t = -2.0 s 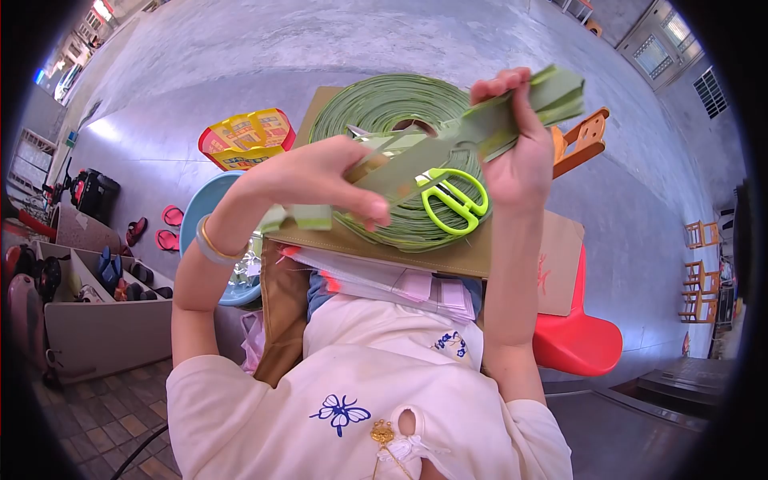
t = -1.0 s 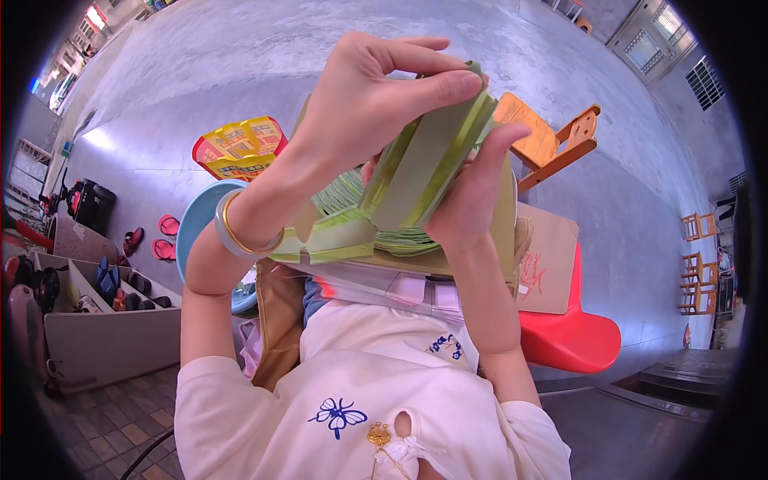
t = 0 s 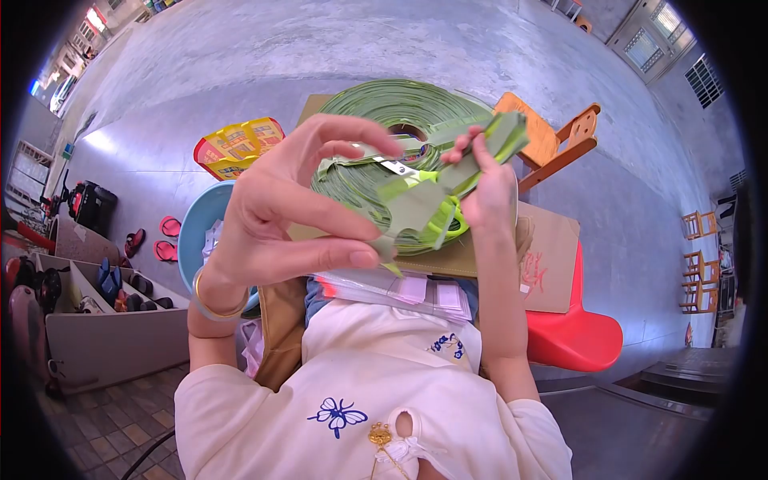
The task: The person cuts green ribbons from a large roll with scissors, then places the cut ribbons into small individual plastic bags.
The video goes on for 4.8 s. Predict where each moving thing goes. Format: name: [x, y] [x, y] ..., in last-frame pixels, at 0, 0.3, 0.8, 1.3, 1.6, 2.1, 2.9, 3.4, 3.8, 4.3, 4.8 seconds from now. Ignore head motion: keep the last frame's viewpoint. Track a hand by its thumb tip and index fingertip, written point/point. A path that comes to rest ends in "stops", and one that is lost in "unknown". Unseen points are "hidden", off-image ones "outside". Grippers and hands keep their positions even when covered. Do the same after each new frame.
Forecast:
folded green ribbon: [456, 178] [416, 211] [404, 215] [402, 182] [387, 172] [388, 235] [440, 189] [457, 201] [469, 164] [479, 173] [404, 215]
left hand: [378, 258]/[384, 238] [432, 163]/[436, 151] [407, 164]/[411, 156] [384, 142]/[391, 121] [377, 146]/[385, 155] [374, 193]/[402, 163] [391, 233]/[425, 227] [406, 223]/[414, 218] [413, 220]/[409, 198] [435, 217]/[407, 148] [383, 189]/[390, 171]
right hand: [483, 133]/[470, 130] [454, 156]/[397, 153] [379, 213]/[366, 206] [385, 204]/[376, 203] [405, 181]/[404, 159] [384, 231]/[372, 225] [449, 170]/[419, 163] [466, 172]/[431, 165] [468, 164]/[442, 155] [482, 168]/[463, 146] [408, 228]/[395, 221]

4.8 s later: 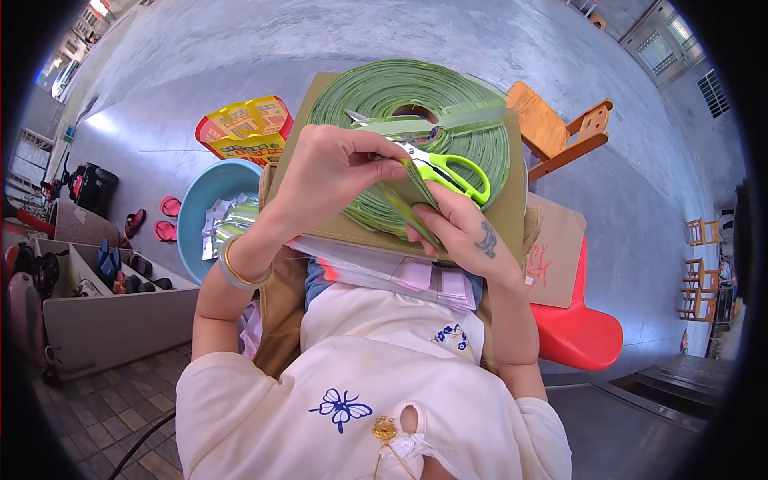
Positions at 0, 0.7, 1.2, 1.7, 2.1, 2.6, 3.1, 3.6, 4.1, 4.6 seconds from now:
folded green ribbon: [414, 198] [444, 169] [457, 168] [439, 168] [489, 145] [491, 146] [388, 197] [399, 197] [407, 179] [396, 163]
small clear plastic bag: hidden [359, 261] [379, 265] [441, 133] [444, 168] [442, 162] [371, 131] [361, 125] [394, 119] [384, 134]
left hand: [394, 169]/[402, 151] [349, 275]/[352, 267] [355, 271]/[360, 267] [402, 202]/[412, 183] [367, 200]/[385, 190] [378, 214]/[409, 177] [358, 144]/[359, 116] [377, 188]/[414, 152] [375, 192]/[412, 177] [377, 194]/[413, 172]
right hand: [418, 212]/[404, 204] [448, 172]/[427, 196] [464, 172]/[434, 196] [442, 168]/[413, 173] [492, 149]/[460, 150] [492, 149]/[467, 147] [391, 208]/[382, 229] [404, 196]/[385, 214] [391, 194]/[388, 204] [409, 187]/[388, 205]

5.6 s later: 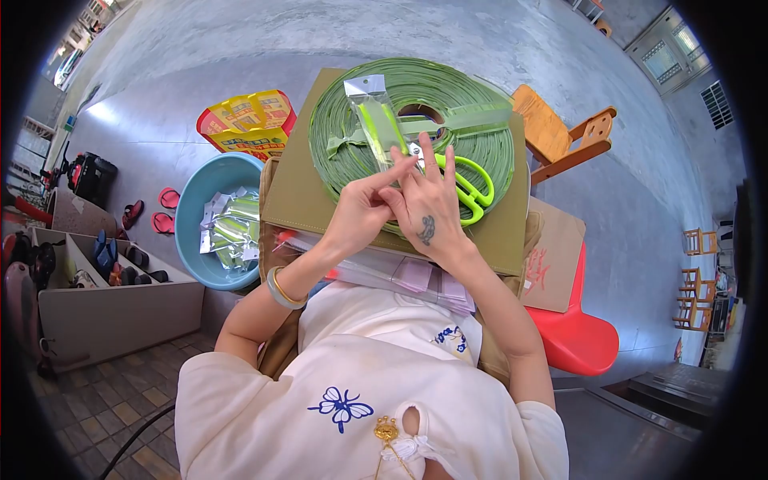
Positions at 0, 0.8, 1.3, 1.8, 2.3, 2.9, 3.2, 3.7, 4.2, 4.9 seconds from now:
folded green ribbon: [383, 134] [382, 142] [407, 156] [407, 156] [415, 179] [420, 190] [415, 194] [411, 196] [409, 198] [417, 196]
small clear plastic bag: [379, 130] [380, 139] [408, 157] [408, 157] [415, 175] [420, 184] [416, 185] [413, 184] [410, 184] [419, 180]
left hand: [393, 209]/[411, 161] [395, 200]/[380, 160] [383, 221]/[364, 178] [375, 212]/[394, 203] [392, 236]/[395, 228] [411, 251]/[421, 236] [404, 257]/[403, 252] [392, 241]/[388, 244] [388, 240]/[383, 245] [393, 235]/[391, 241]
right hand: [385, 190]/[398, 161] [414, 211]/[419, 207] [570, 260]/[570, 267] [585, 243]/[584, 242] [418, 232]/[420, 213] [427, 247]/[436, 240] [430, 260]/[437, 253] [428, 247]/[429, 252] [428, 242]/[432, 246] [428, 234]/[450, 237]

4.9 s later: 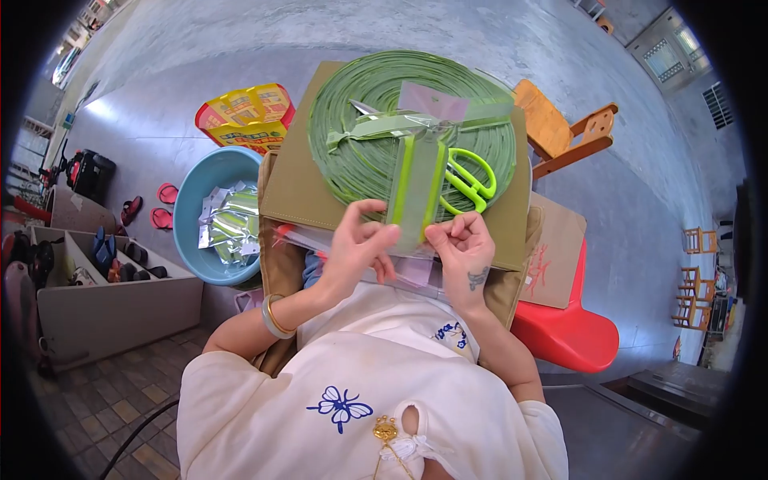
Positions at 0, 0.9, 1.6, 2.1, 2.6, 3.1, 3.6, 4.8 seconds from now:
folded green ribbon: [418, 190] [238, 225] hidden hidden hidden hidden hidden hidden
small clear plastic bag: [420, 174] [238, 228] hidden hidden hidden hidden hidden hidden
green-handled scissors: [448, 164] [432, 154] [433, 153] [542, 138] [565, 151] [556, 155] [544, 197] [466, 234]
green ribbon length: hidden [413, 121] [401, 48] [156, 176] [259, 206] [257, 219] [279, 233] [379, 197]
left hand: [393, 229]/[391, 235] [229, 172]/[221, 163] [419, 3]/[417, 13] [93, 159]/[74, 160] [362, 240]/[349, 226] [358, 235]/[359, 232] [414, 248]/[404, 240] [436, 195]/[432, 198]
right hand: [429, 228]/[451, 231] [474, 183]/[483, 170] [447, 180]/[462, 162] [540, 162]/[535, 151] [557, 180]/[550, 166] [551, 185]/[540, 168] [549, 232]/[501, 237] [475, 261]/[445, 261]

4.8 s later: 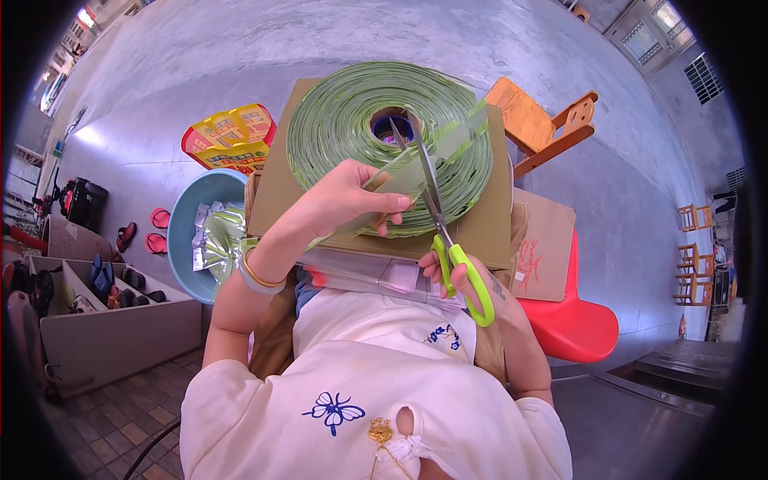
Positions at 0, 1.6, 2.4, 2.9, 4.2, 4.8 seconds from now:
green-handled scissors: [444, 238] [438, 244] [402, 157] stops
green ribbon length: [354, 210] hidden [312, 170] [378, 154] [432, 95] [401, 128]
right hand: [455, 264]/[428, 265] [440, 270]/[434, 282] [418, 183]/[426, 163] [465, 99]/[470, 99] [541, 61]/[524, 36] [501, 71]/[410, 45]

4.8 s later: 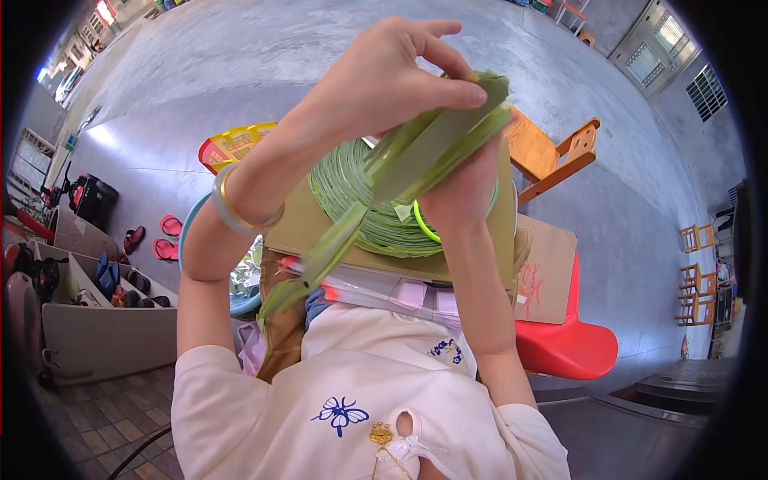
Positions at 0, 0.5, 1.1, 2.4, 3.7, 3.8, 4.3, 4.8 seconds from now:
green ribbon length: [426, 156] [438, 190] [426, 192] [489, 192] [461, 227] [466, 226] [433, 230] [414, 244]
left hand: [466, 97]/[458, 86] [367, 249]/[377, 243] [455, 170]/[451, 156] outside [381, 280]/[386, 266] [361, 276]/[368, 271] [431, 210]/[441, 200] [425, 191]/[430, 178]
right hand: [507, 109]/[431, 84] [516, 135]/[506, 131] [486, 128]/[461, 115] [487, 179]/[476, 168] [533, 180]/[530, 164] [541, 181]/[539, 165] [446, 190]/[424, 180] [447, 209]/[391, 206]

